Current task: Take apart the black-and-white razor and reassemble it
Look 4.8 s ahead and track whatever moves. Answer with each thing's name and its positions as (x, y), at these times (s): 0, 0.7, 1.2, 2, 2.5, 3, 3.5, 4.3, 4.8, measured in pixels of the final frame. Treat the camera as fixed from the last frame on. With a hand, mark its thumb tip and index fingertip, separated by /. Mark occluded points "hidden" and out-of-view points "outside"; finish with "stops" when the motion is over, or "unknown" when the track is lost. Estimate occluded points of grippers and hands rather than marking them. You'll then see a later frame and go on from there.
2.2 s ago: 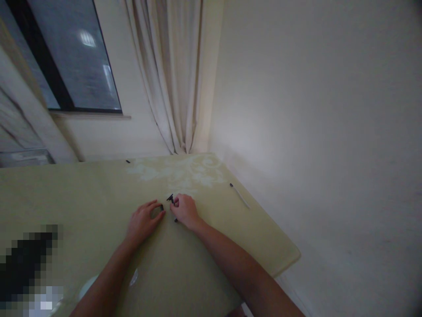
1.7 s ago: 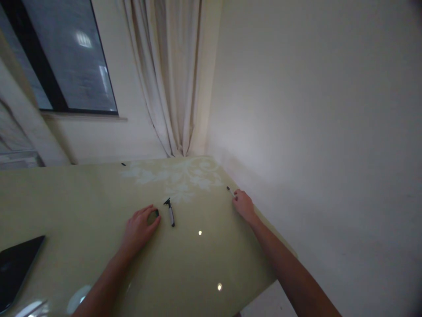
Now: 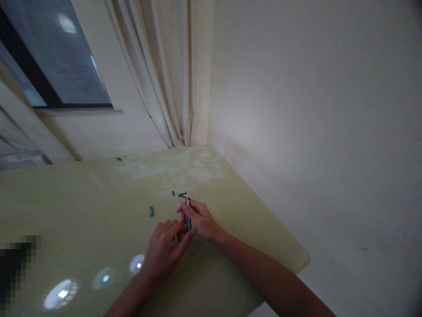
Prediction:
black-and-white razor handle: (188, 213) (185, 223) (228, 186) (224, 188) (204, 206) (201, 208) (192, 218) (193, 231) (194, 237)
black-and-green razor cartridge: (152, 211) (152, 211) (152, 211) (152, 211) (155, 207) (155, 216) (176, 225) stops
black-and-green razor cartridge: (183, 195) (172, 218) (214, 203) (220, 196) (224, 191) stops
left hand: (190, 229)/(183, 240) (172, 225)/(176, 212) (213, 207)/(212, 198) (152, 212)/(144, 201) (151, 210)/(154, 201) (159, 218)/(156, 212) (181, 233)/(176, 218) (177, 223)/(182, 228) (177, 229)/(182, 219)
right hand: (184, 205)/(178, 213) (181, 220)/(181, 236) (233, 171)/(223, 182) (226, 173)/(219, 185) (200, 190)/(198, 206) (198, 192)/(195, 210) (179, 224)/(175, 226) (183, 231)/(177, 224) (183, 231)/(176, 226)

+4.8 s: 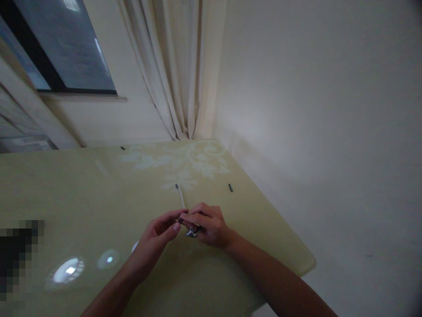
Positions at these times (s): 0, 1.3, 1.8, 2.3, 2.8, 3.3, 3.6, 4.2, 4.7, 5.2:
black-and-white razor handle: (197, 232) (191, 216) (191, 218) (191, 218) (191, 219) (192, 220) (192, 220) (192, 216) (193, 215) (194, 213)
left hand: (180, 223)/(185, 213) (180, 224)/(179, 210) (178, 227)/(179, 210) (179, 228)/(180, 212) (181, 228)/(179, 211) (185, 230)/(179, 215) (183, 226)/(178, 213) (183, 222)/(181, 207) stops
right hand: (186, 226)/(179, 220) (188, 220)/(188, 227) (188, 219)/(187, 228) (188, 221)/(188, 228) (187, 221)/(188, 229) (186, 221)/(185, 228) (184, 221)/(186, 228) (183, 217)/(185, 223) (184, 216)/(187, 222) (186, 215)/(188, 221)

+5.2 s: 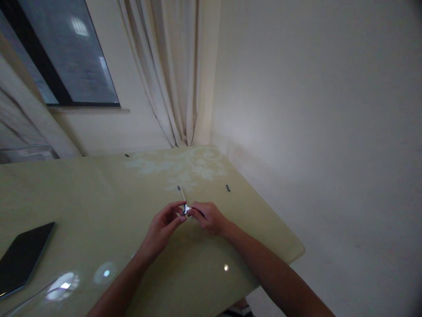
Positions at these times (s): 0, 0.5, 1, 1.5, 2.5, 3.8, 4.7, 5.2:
black-and-white razor handle: (196, 210) (196, 211) (196, 218) (216, 186) (224, 195) stops
white toothbrush with dark bristles: (184, 198) (184, 198) (184, 198) (184, 198) (211, 186) (186, 204) (190, 206) (191, 200)
black-and-green razor cartridge: (184, 209) (184, 209) (181, 212) (205, 179) (216, 184) stops
black-and-green razor cartridge: (228, 188) (228, 188) (228, 188) hidden hidden (174, 207) (181, 218) (170, 206)
left hand: (185, 216)/(186, 204) (184, 215)/(185, 202) (183, 218)/(184, 205) (178, 208)/(178, 201) (210, 196)/(206, 204) (176, 213)/(170, 202) (180, 222)/(180, 209) (171, 213)/(170, 204)
right hand: (189, 212)/(190, 218) (189, 211)/(188, 219) (190, 210)/(188, 223) (212, 183)/(211, 184) (211, 182)/(211, 191) (180, 209)/(186, 212) (182, 213)/(183, 215) (187, 202)/(185, 204)

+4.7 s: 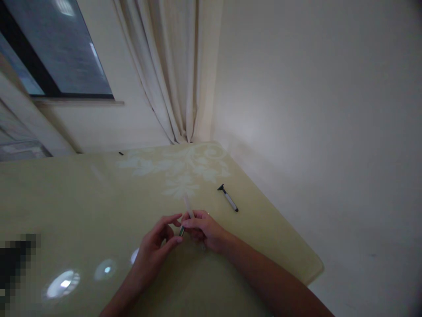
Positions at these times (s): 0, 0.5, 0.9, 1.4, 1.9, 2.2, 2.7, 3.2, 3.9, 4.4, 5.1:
white toothbrush with dark bristles: (192, 216) (192, 208) (184, 212) (183, 210) (183, 210) (183, 210) (179, 217) (177, 222) (178, 225) (243, 189) (245, 190)
black-and-green razor cartridge: (182, 232) (168, 218) (166, 217) (164, 218) (164, 217) (164, 217) (163, 219) (164, 217) (164, 217) (208, 207) (214, 198)
left hand: (181, 234)/(180, 217) (170, 223)/(169, 211) (169, 223)/(168, 211) (166, 222)/(165, 211) (166, 222)/(165, 211) (166, 222)/(164, 211) (166, 223)/(164, 211) (167, 225)/(165, 212) (166, 222)/(165, 210) (206, 210)/(204, 198) (212, 201)/(208, 192)
right hand: (182, 224)/(184, 225) (189, 210)/(186, 212) (190, 215)/(179, 201) (192, 213)/(180, 200) (192, 212)/(180, 199) (192, 212)/(181, 198) (189, 216)/(177, 202) (187, 218)/(174, 206) (184, 221)/(171, 206) (233, 185)/(232, 188) (229, 183)/(229, 184)

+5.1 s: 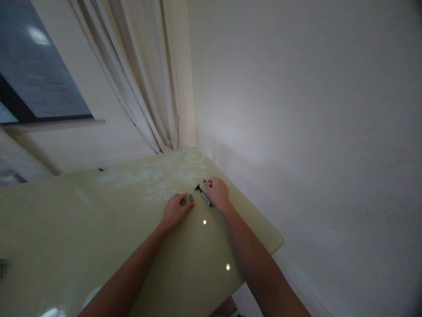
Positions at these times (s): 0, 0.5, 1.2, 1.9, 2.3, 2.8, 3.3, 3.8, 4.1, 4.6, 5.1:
black-and-white razor handle: (205, 198) (203, 195) (157, 210) (159, 212) (159, 212) (159, 212) (159, 213) (174, 195) (156, 204) (164, 198) (156, 206)
white toothbrush with dark bristles: (209, 184) (206, 190) (206, 190) (171, 198) (157, 205) (159, 202) (144, 215) stops
black-and-green razor cartridge: (197, 187) (197, 187) (153, 199) (154, 199) (154, 199) (154, 199) (149, 203) (164, 183) (145, 194) (153, 185) (135, 208)
black-and-green razor cartridge: (191, 198) (164, 208) (134, 221) (132, 219) (133, 217) (136, 214) (133, 215) stops
left hand: (192, 202)/(189, 195) (166, 210)/(166, 204) (147, 220)/(149, 212) (146, 217)/(148, 211) (146, 218)/(146, 212) (146, 220)/(144, 211) (146, 219)/(146, 211) (149, 223)/(151, 211) (140, 222)/(146, 215) (157, 229)/(163, 215) (140, 218)/(143, 207)
right hand: (207, 183)/(207, 184) (202, 192)/(203, 193) (157, 205)/(162, 202) (186, 198)/(184, 195) (174, 205)/(175, 201) (169, 211)/(170, 212) (161, 218)/(161, 213) (175, 200)/(177, 195) (160, 210)/(162, 206) (168, 201)/(169, 200) (162, 209)/(158, 206)

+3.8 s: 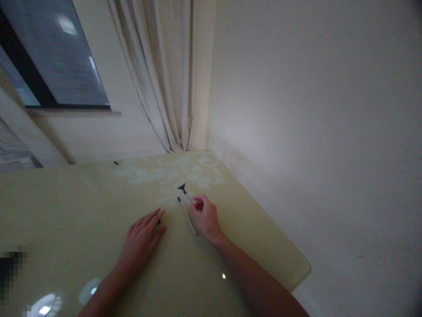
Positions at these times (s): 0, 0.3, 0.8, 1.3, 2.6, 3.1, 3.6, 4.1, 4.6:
black-and-white razor handle: (190, 200) (173, 207) (181, 202) (175, 211) (224, 196) (221, 199) (199, 220) (188, 230) (189, 225)
black-and-green razor cartridge: (181, 186) (162, 196) (171, 187) (155, 211) hidden hidden (219, 200) stops
black-and-green razor cartridge: (159, 222) (159, 222) (159, 222) (159, 222) (159, 222) (159, 222) (140, 223) (169, 232) (172, 227)
left hand: (162, 226)/(164, 212) (153, 223)/(159, 216) (171, 233)/(177, 219) (158, 222)/(159, 209) (211, 205)/(210, 199) (142, 226)/(136, 210) (146, 225)/(142, 218) (174, 240)/(171, 225) (166, 228)/(173, 233)
right hand: (190, 205)/(192, 200) (175, 214)/(177, 210) (185, 205)/(185, 204) (180, 215)/(176, 210) (227, 179)/(220, 188) (223, 181)/(216, 191) (189, 204)/(188, 214) (172, 234)/(173, 230) (175, 234)/(175, 230)

